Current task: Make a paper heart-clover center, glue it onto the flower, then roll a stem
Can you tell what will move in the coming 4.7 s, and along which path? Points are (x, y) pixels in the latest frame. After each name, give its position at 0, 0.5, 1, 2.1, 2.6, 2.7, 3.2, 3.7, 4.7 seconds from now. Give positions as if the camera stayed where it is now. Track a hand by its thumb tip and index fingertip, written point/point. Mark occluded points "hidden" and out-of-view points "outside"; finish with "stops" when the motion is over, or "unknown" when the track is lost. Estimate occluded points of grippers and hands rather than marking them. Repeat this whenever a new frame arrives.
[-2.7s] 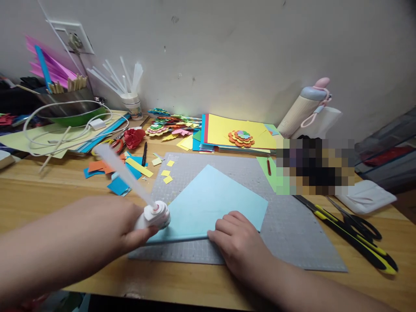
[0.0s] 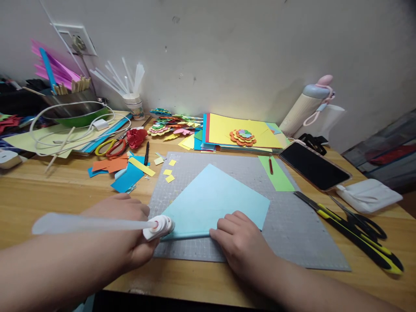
light blue paper sheet: (209, 205) (209, 206) (207, 204) (208, 205) (210, 202) (209, 201) (208, 198) (206, 195) (204, 191)
right hand: (219, 230)/(218, 245) (220, 229)/(218, 244) (218, 230)/(215, 242) (226, 259)/(215, 234) (216, 249)/(213, 223) (215, 247)/(213, 219) (210, 236)/(212, 207) (206, 232)/(212, 200) (198, 214)/(209, 184)

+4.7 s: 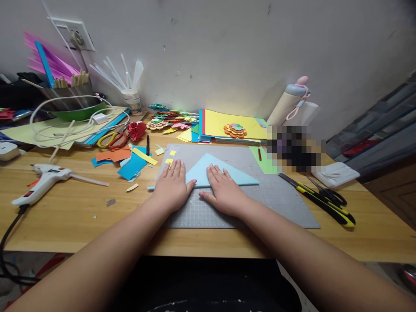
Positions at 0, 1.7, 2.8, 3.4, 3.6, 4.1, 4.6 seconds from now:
white hot glue gun: (46, 179) (46, 179) hidden hidden (185, 191) (197, 192) (183, 185)
light blue paper sheet: (203, 175) (206, 175) (199, 189) (202, 190) (203, 193) (207, 183) (204, 190)
left hand: (193, 179)/(183, 164) (196, 184)/(195, 187) unknown
right hand: (198, 193)/(207, 169) (219, 183)/(216, 185) (218, 195)/(214, 206) stops

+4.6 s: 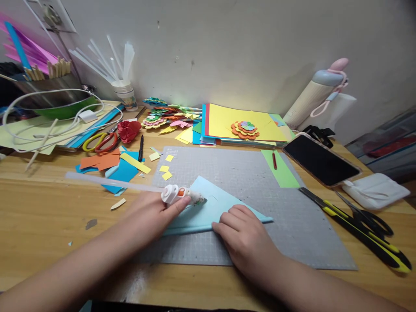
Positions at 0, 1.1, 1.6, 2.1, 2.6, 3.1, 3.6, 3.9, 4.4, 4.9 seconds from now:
white hot glue gun: (181, 196) (172, 198) (159, 218) (177, 210) (172, 204) (161, 209) (157, 222) (161, 220) (153, 216) (87, 205)
left hand: (189, 199)/(191, 209) (182, 202)/(178, 210) (170, 225)/(175, 220) (188, 213)/(181, 224) (183, 208)/(167, 219) (174, 214)/(161, 225) (171, 228)/(166, 232) (175, 228)/(167, 238) (157, 224)/(153, 229) unknown

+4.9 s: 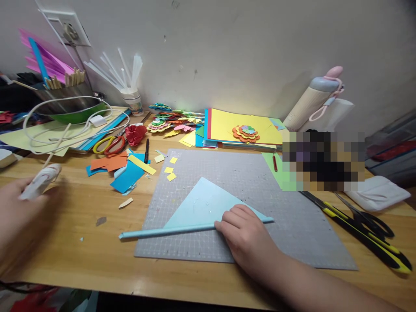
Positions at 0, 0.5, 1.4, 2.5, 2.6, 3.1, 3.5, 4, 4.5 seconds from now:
white hot glue gun: (90, 200) (43, 191) stops
light blue paper sheet: (202, 211) (200, 212) (208, 211) (206, 200) (206, 200) (204, 197) (205, 194) (204, 189) (204, 186)
right hand: (226, 224)/(220, 236) (227, 227)/(218, 236) (218, 236)/(223, 200) (217, 196)/(224, 176) (216, 195)/(223, 175) (214, 186)/(223, 168) (214, 181)/(223, 164) (216, 172)/(225, 157) (215, 163)/(223, 151)

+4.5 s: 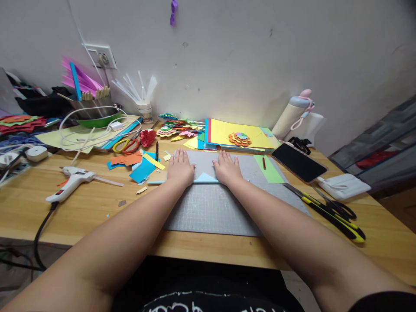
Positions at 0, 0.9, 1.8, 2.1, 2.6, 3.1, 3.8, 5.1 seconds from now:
light blue paper sheet: (205, 180) (200, 181) (200, 165) (188, 169) (187, 164) (191, 164) (187, 165) (227, 178)
left hand: (192, 164)/(185, 152) (196, 172)/(196, 170) (194, 169)/(190, 164) (198, 169)/(197, 172) (195, 163)/(196, 168) (201, 171)/(204, 172) (196, 169)/(196, 170) (129, 174)/(123, 165)
right hand: (215, 161)/(221, 152) (201, 169)/(206, 157) (208, 179)/(213, 185) (205, 186)/(205, 190) (202, 182)/(204, 197) (203, 181)/(203, 193) (204, 183)/(202, 194) (229, 163)/(223, 163)

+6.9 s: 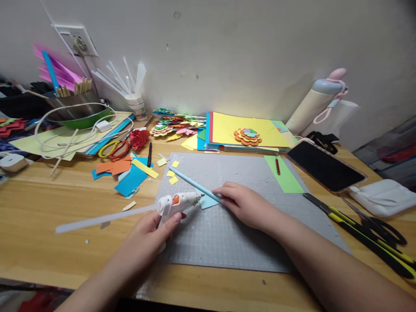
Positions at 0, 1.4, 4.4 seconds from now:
white hot glue gun: (174, 205) (182, 200) (42, 218)
light blue paper sheet: (209, 196) (211, 197) (222, 195)
left hand: (180, 214)/(182, 222) (187, 205)/(177, 227) (110, 196)/(107, 178)
right hand: (223, 199)/(211, 196) (222, 201)/(212, 199) (238, 193)/(227, 195)

